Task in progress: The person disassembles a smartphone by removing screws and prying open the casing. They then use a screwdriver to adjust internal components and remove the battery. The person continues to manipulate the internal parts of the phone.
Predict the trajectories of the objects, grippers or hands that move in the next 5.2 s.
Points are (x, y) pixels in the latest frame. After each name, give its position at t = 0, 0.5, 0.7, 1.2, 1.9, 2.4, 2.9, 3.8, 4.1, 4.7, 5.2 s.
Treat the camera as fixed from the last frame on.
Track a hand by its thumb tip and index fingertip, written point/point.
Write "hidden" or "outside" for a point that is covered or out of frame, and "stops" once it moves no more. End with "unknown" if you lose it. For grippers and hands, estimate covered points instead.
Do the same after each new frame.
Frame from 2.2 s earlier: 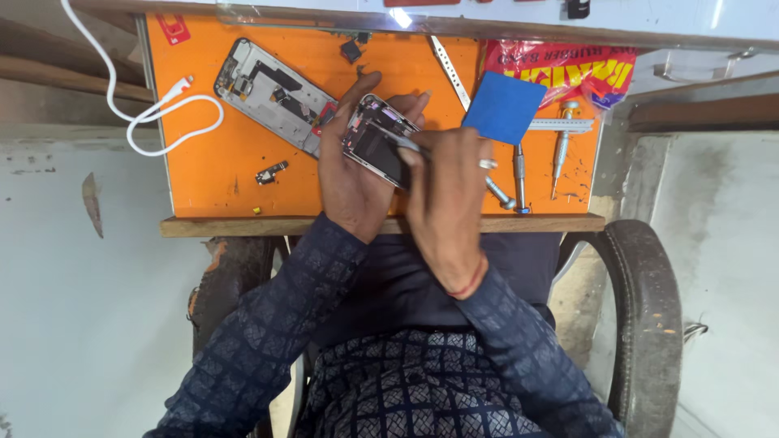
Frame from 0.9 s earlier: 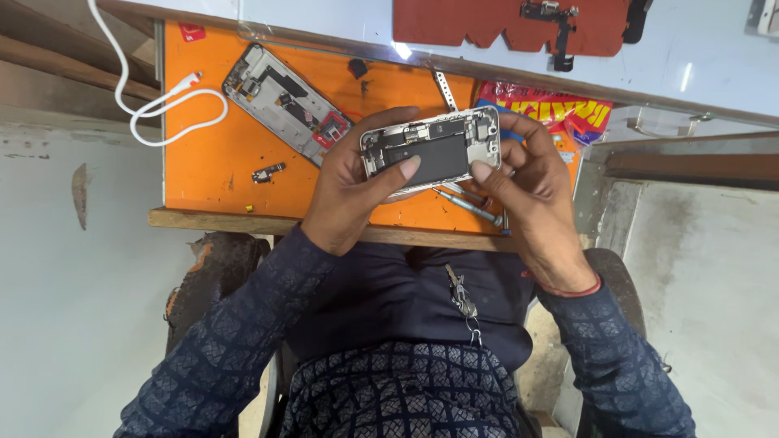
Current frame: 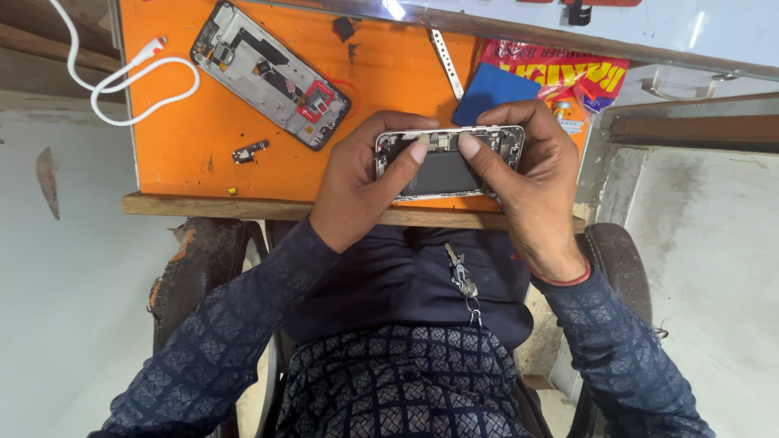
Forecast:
opened white phone body with black battery: (448, 163) (446, 165) (446, 165) (447, 167) (448, 195) (449, 194) (453, 174) (454, 142) (494, 142) (530, 170) (438, 161)
left hand: (422, 148)/(432, 128) (419, 149)/(424, 124) (421, 149)/(424, 122) (430, 173)/(424, 105) (470, 239)/(435, 125) (456, 222)/(438, 125) (430, 185)/(414, 97) (442, 186)/(426, 133) (459, 239)/(437, 161) (453, 146)/(463, 126) (352, 133)/(355, 108)
right hand: (466, 142)/(484, 125) (461, 143)/(479, 128) (461, 145)/(478, 131) (465, 147)/(470, 128) (473, 162)/(461, 140) (473, 160)/(467, 141) (483, 167)/(493, 163) (487, 150)/(492, 108) (525, 123)/(514, 96) (553, 126)/(531, 105) (450, 123)/(434, 112)

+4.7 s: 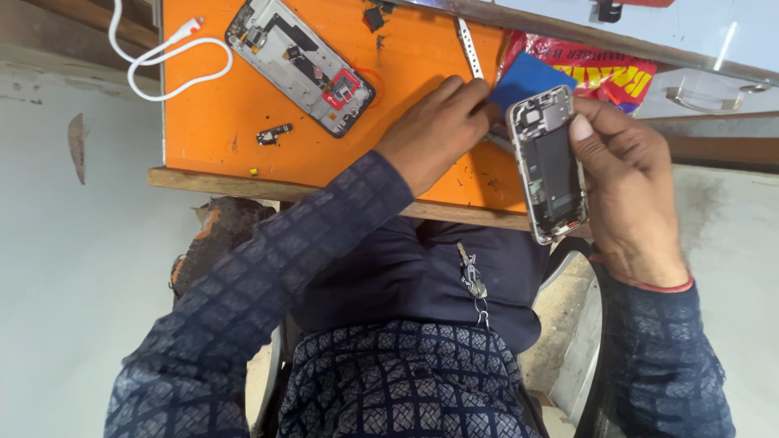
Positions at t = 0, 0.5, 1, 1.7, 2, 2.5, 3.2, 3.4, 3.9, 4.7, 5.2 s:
opened white phone body with black battery: (549, 164) (457, 153) (415, 142) (419, 141) (419, 141) (419, 141) (434, 161) (428, 161) (457, 136) (474, 190) (475, 202)
light blue precision screwdriver: hidden hidden hidden (488, 136) (492, 142) (532, 147) (548, 196) (523, 180) (546, 112) (537, 135) (543, 148)
left hand: (474, 138)/(485, 119) (379, 116)/(384, 91) (308, 115)/(307, 92) (308, 116)/(309, 97) (305, 111)/(305, 91) (376, 156)/(374, 123) (434, 193)/(465, 128) (434, 195)/(461, 130) (474, 176)/(475, 77) (474, 162)/(475, 103) (471, 166)/(472, 125)
right hand: (576, 119)/(555, 99) (473, 114)/(458, 103) (433, 108)/(425, 96) (511, 149)/(513, 136) (504, 154)/(500, 139) (542, 163)/(539, 143) (514, 190)/(519, 185) (500, 169)/(501, 155) (513, 111)/(506, 110) (501, 152)/(503, 128) (497, 163)/(507, 150)

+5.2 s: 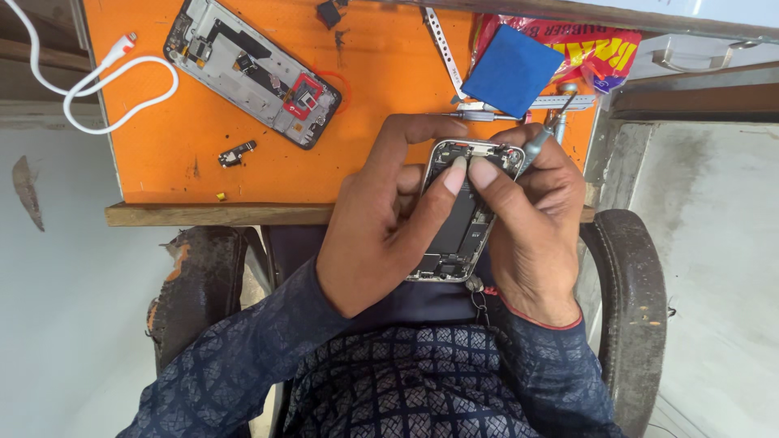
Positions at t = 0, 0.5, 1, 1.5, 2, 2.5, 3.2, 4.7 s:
opened white phone body with black battery: (461, 212) (459, 215) (455, 213) (457, 209) (454, 208) (451, 209) (451, 205) (384, 136)
light blue precision screwdriver: (534, 146) (533, 152) (522, 152) (521, 154) (518, 157) (516, 150) (520, 161) (479, 155)
left hand: (453, 179)/(449, 129) (455, 176)/(447, 136) (448, 174)/(442, 138) (452, 178)/(444, 139) (451, 177)/(443, 138) (444, 172)/(436, 137) (457, 182)/(446, 141) (362, 156)/(345, 119)

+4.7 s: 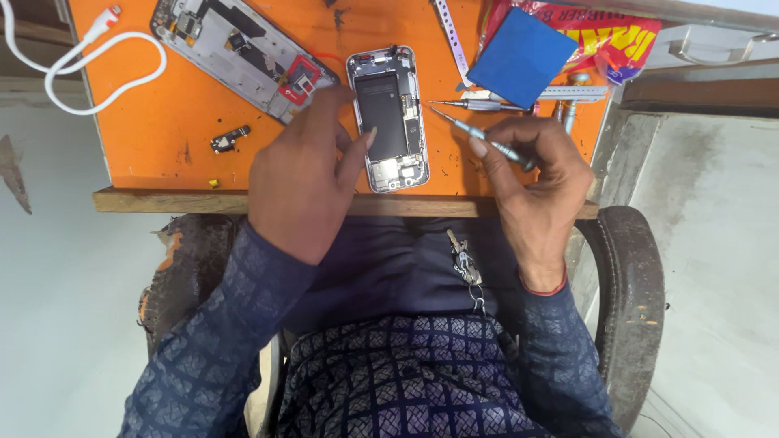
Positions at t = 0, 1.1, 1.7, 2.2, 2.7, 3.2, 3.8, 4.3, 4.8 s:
light blue precision screwdriver: (489, 141) (476, 171) stops
silver screwdriver with maroon cap: (482, 105) (504, 122) (472, 147) stops
dark gray screwdriver with blue cap: (557, 112) (557, 112) (557, 112) (389, 133) (344, 131) (355, 129) (547, 79) hidden hidden
left hand: (366, 139)/(350, 98) (256, 95)/(239, 102) (216, 88)/(195, 83) (249, 112)/(239, 93) (258, 131)/(261, 99) (283, 146)/(274, 108) (304, 122)/(290, 116) (318, 118)/(304, 112) (323, 119)/(310, 115)
right hand: (480, 145)/(497, 143) (530, 127)/(534, 116) (534, 169)/(549, 164) (410, 136)/(418, 130) (363, 139)/(372, 127) (375, 134)/(384, 122) (610, 66)/(599, 62) outside outside

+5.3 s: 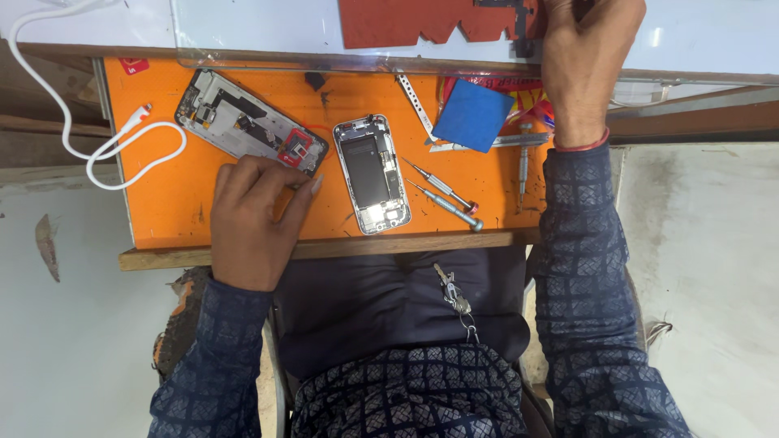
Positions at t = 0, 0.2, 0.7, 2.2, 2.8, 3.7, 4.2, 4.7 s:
dark gray screwdriver with blue cap: hidden hidden (361, 196) (354, 182) (378, 187) (374, 198) (382, 196) (448, 165)
left hand: (312, 184)/(302, 182) (308, 181)/(297, 173) (316, 206)/(320, 191) (271, 187)/(259, 167) (307, 210)/(300, 194) (309, 207)/(299, 196) (311, 215)/(305, 190) (364, 234)/(348, 187)
right hand: outside outside (368, 202)/(360, 187) (343, 186)/(368, 171) (366, 191)/(394, 172) (367, 204)/(389, 185) (375, 199)/(403, 182) (439, 165)/(477, 136)

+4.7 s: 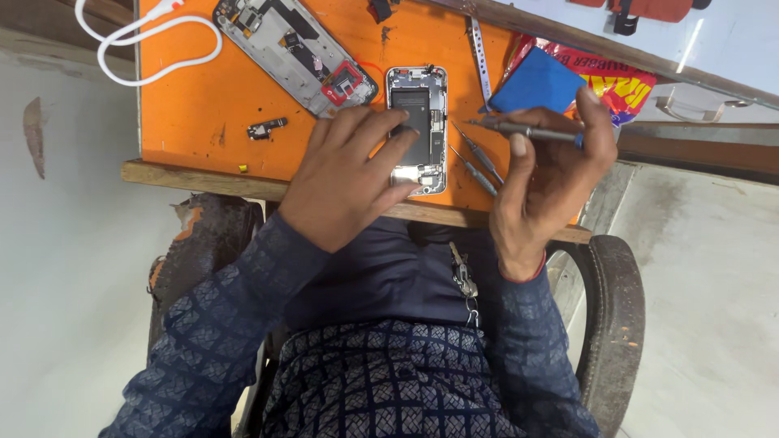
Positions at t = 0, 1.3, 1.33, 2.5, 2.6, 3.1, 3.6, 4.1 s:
dark gray screwdriver with blue cap: (533, 131) (459, 54) (459, 54) (433, 60) (436, 59) (441, 57) (435, 58) (463, 50)
left hand: (411, 191)/(408, 135) (413, 196)/(409, 131) (412, 196)/(409, 132) (410, 193)/(409, 128) (410, 193)/(409, 128) (411, 192)/(409, 128) (409, 192)/(406, 131) (433, 207)/(418, 188)
right hand: (520, 130)/(584, 104) (458, 58)/(484, 10) (458, 59)/(484, 11) (442, 49)/(440, 7) (439, 54)/(441, 12) (432, 55)/(436, 29) (447, 48)/(431, 13) (427, 64)/(478, 15)

